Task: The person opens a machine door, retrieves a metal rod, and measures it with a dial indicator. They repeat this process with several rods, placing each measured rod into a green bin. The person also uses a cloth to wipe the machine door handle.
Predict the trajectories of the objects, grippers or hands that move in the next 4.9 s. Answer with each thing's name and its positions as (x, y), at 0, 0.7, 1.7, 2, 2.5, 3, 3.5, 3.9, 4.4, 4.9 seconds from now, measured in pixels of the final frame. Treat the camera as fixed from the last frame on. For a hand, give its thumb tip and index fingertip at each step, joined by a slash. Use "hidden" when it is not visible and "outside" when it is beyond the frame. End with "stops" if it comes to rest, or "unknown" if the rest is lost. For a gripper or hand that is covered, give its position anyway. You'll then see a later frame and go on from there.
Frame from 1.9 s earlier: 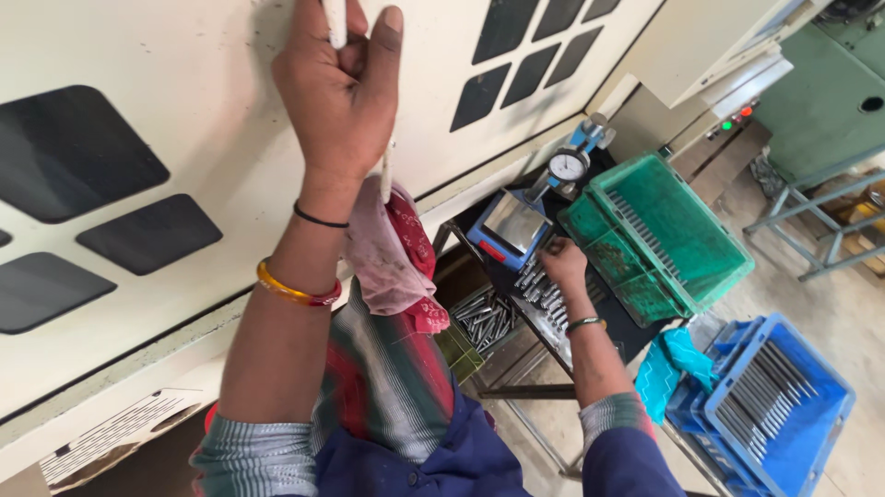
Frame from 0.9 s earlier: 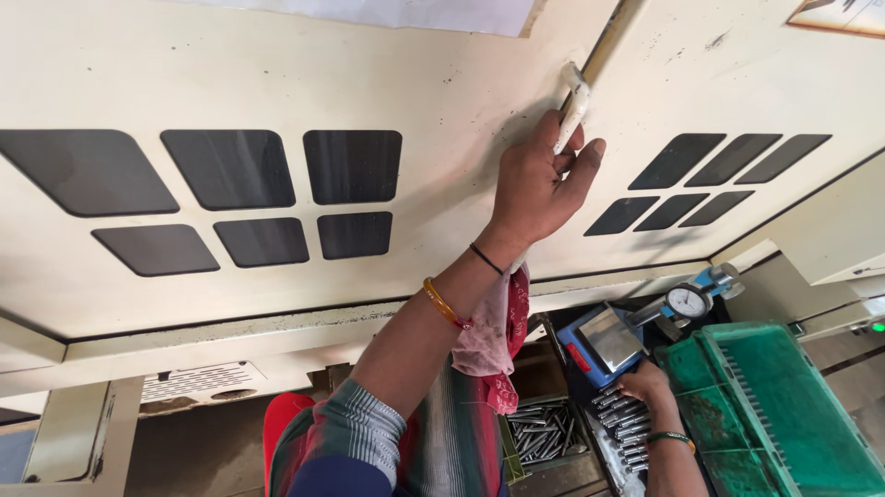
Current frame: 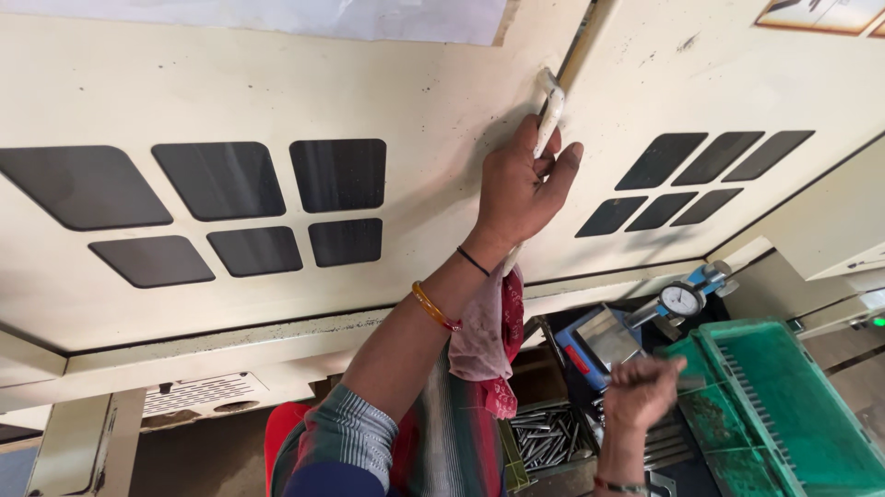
cream sliding machine door with paper sheet: (270, 152) (270, 152) (270, 152) (270, 152) (252, 151) (100, 169) outside outside outside outside
cream sliding machine door with six windows: (705, 138) (705, 138) (705, 138) (705, 138) (672, 137) (410, 151) stops
steel rod: (639, 376) (540, 245) (556, 246) (555, 247) (561, 236) (411, 232) (276, 162) (237, 159) (271, 119) (239, 115)
machined steel rod: hidden hidden hidden hidden hidden hidden (130, 93) (118, 83) (198, 122) (143, 111)
left hand: (577, 149)/(552, 154) (578, 147)/(551, 161) (582, 153)/(556, 156) (579, 152)/(552, 159) (557, 158)/(535, 166) (358, 151)/(335, 182) (46, 162)/(40, 211) outside outside outside
right hand: (689, 365)/(646, 381) (533, 237)/(518, 238) (566, 233)/(537, 239) (564, 233)/(535, 239) (568, 213)/(541, 227) (421, 167)/(401, 170) (283, 137)/(291, 127) (215, 99)/(248, 122) (286, 111)/(304, 105) (250, 102)/(267, 89)

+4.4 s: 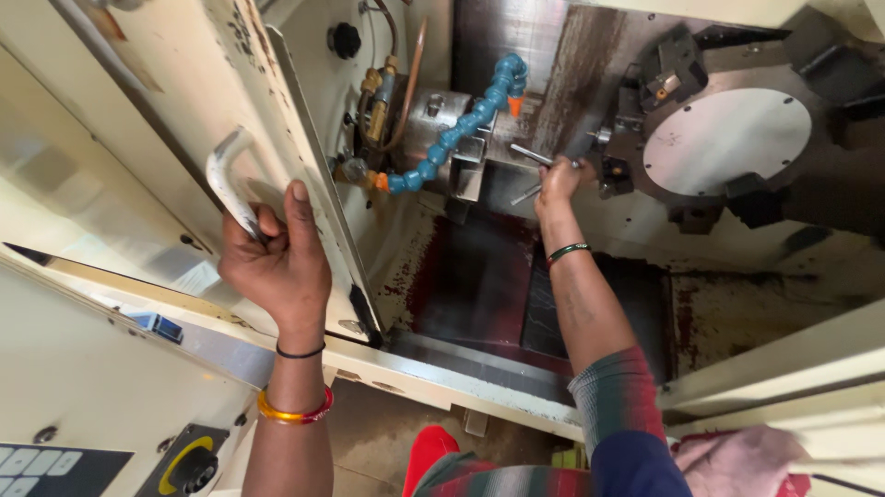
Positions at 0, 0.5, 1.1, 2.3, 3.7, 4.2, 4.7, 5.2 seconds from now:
cream sliding machine door with paper sheet: (207, 152) (200, 152) (199, 144) (240, 151) (500, 283) (601, 310) (719, 356) (719, 356)
steel rod: (539, 157) (520, 151) (498, 145) (503, 160) hidden hidden hidden hidden
machined steel rod: (531, 192) (516, 193) (477, 203) (527, 338) outside outside outside outside
left hand: (290, 190)/(277, 226) (296, 181)/(281, 222) (297, 178)/(281, 219) (305, 183)/(293, 227) (830, 388)/(778, 382) outside outside outside
right hand: (559, 157)/(577, 155) (538, 144)/(558, 136) (495, 153)/(520, 145) (478, 212)/(478, 193) outside outside/(626, 468) outside outside

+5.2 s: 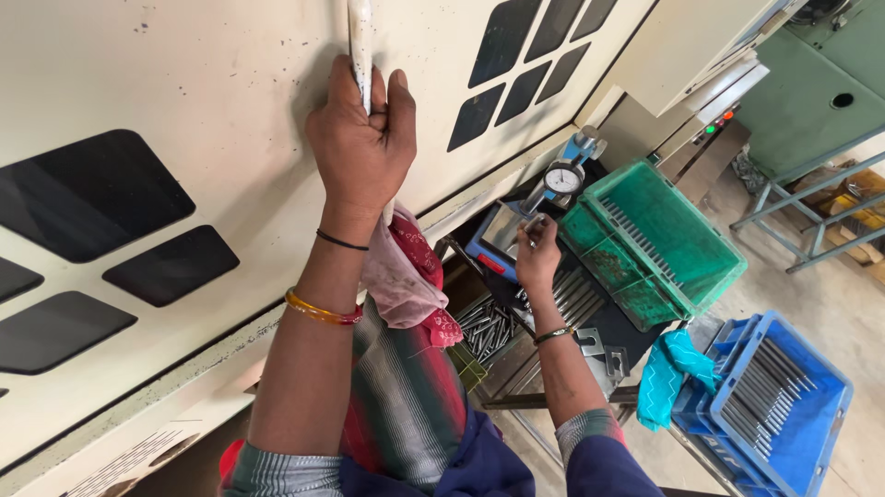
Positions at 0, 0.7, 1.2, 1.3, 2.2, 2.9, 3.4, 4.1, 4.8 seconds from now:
machined steel rod: (535, 232) (523, 225) (528, 215) (529, 214) (526, 214) (529, 213) (528, 212) (412, 316) (191, 403)
pair of flat metal snap gauges: (602, 353) (602, 353) (602, 353) (602, 353) (602, 353) (602, 353) (602, 353) (602, 353) (579, 347)
pink and red cloth: (408, 276) (408, 276) (408, 276) (408, 276) (408, 276) (408, 276) (408, 276) (402, 250) (371, 289)
left hand: (400, 74)/(377, 91) (399, 69)/(376, 88) (392, 71)/(372, 94) (393, 71)/(371, 94) (392, 70)/(369, 98) (390, 70)/(367, 102) (391, 75)/(367, 99) (436, 309)/(427, 299) (188, 384)/(208, 375)
right hand: (521, 230)/(540, 217) (505, 238)/(515, 229) (510, 229)/(520, 221) (510, 227)/(520, 220) (511, 225)/(521, 217) (513, 224)/(526, 217) (513, 226)/(527, 219) (430, 330)/(425, 308) (557, 339)/(598, 327)

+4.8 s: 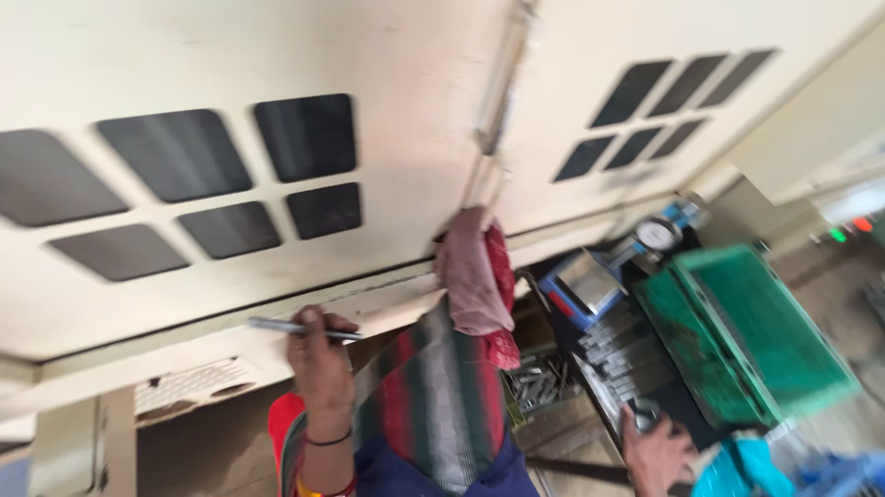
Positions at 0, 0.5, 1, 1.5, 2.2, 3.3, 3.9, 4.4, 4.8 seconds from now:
machined steel rod: (304, 329) (318, 327) (318, 328) (314, 339) (311, 341) (292, 349) (358, 348) (376, 353) (377, 368)
pair of flat metal snap gauges: (644, 417) (637, 423) (629, 428) (620, 434) (626, 455) (332, 367) (370, 371) (372, 373) (364, 378)
left hand: (308, 312)/(322, 311) (321, 312)/(337, 311) (323, 311)/(338, 310) (319, 322)/(333, 321) (318, 323)/(331, 324) (325, 339)/(325, 338) (353, 365)/(347, 339) (362, 373)/(354, 349) (363, 377)/(355, 368)
right hand: (620, 403)/(666, 407) (598, 372)/(634, 372) unknown

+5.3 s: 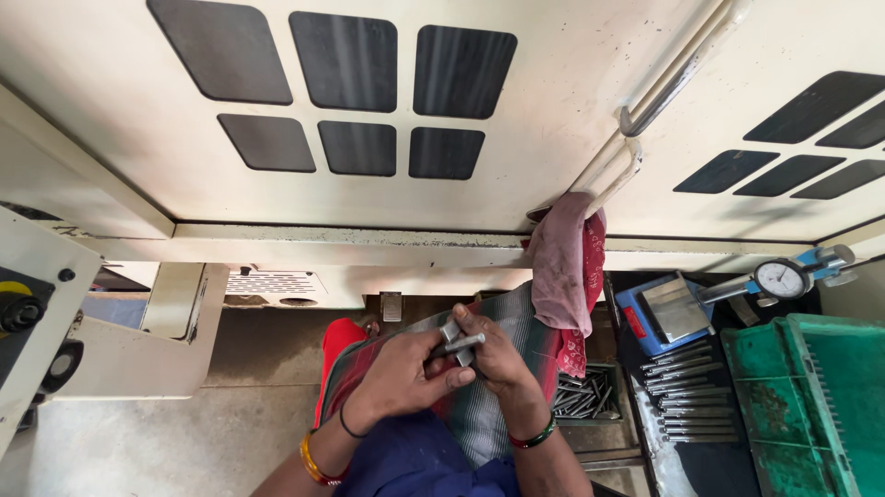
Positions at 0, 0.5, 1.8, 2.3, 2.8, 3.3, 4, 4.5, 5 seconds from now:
machined steel rod: (458, 345) (422, 325) (432, 306) (476, 313) (485, 326) (484, 364) (571, 450) (564, 462) (543, 466)
pair of flat metal snap gauges: (458, 344) (486, 329) (480, 323) (484, 331) (487, 336) (475, 357) (560, 434) (570, 434) (541, 435)
left hand: (470, 377)/(439, 362) (451, 341)/(425, 354) (453, 330)/(433, 305) (450, 326)/(462, 301) (452, 337)/(467, 321) (461, 371)/(465, 344) (577, 479)/(541, 456) (564, 476)/(544, 456) (547, 471)/(526, 462)
right hand: (463, 308)/(449, 334) (510, 293)/(489, 321) (495, 303)/(476, 312) (501, 306)/(481, 314) (504, 312)/(480, 326) (493, 333)/(480, 352) (566, 411)/(556, 433) (557, 439)/(552, 444) (540, 410)/(536, 429)

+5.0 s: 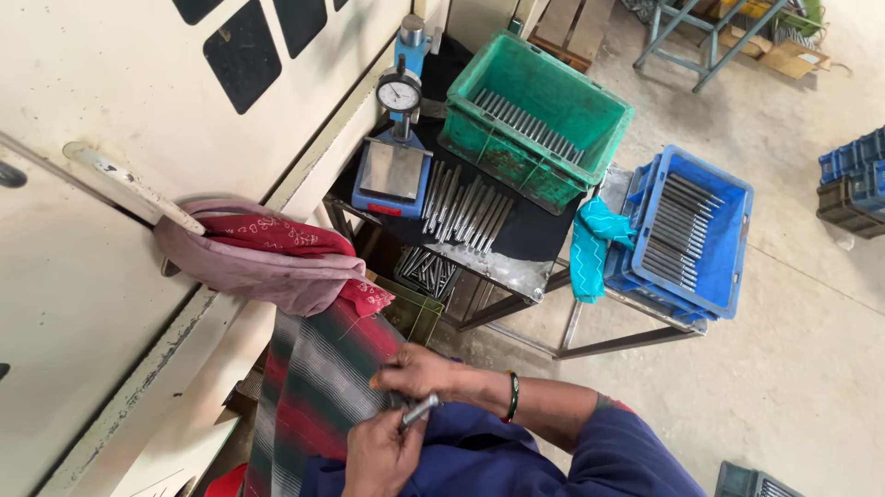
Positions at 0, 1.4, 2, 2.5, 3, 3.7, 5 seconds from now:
machined steel rod: (418, 411) (241, 410) (335, 282) (388, 268) (396, 262) (447, 192) (401, 173)
pair of flat metal snap gauges: (393, 396) hidden hidden hidden hidden (517, 294) (517, 294)
left hand: (421, 412)/(406, 425) (242, 452)/(225, 416) outside outside outside outside outside
right hand: (377, 377)/(391, 390) (268, 420)/(250, 389) (291, 267)/(290, 243) (366, 233)/(369, 213) (372, 247)/(375, 227) (431, 204)/(432, 193) (389, 194)/(395, 185)

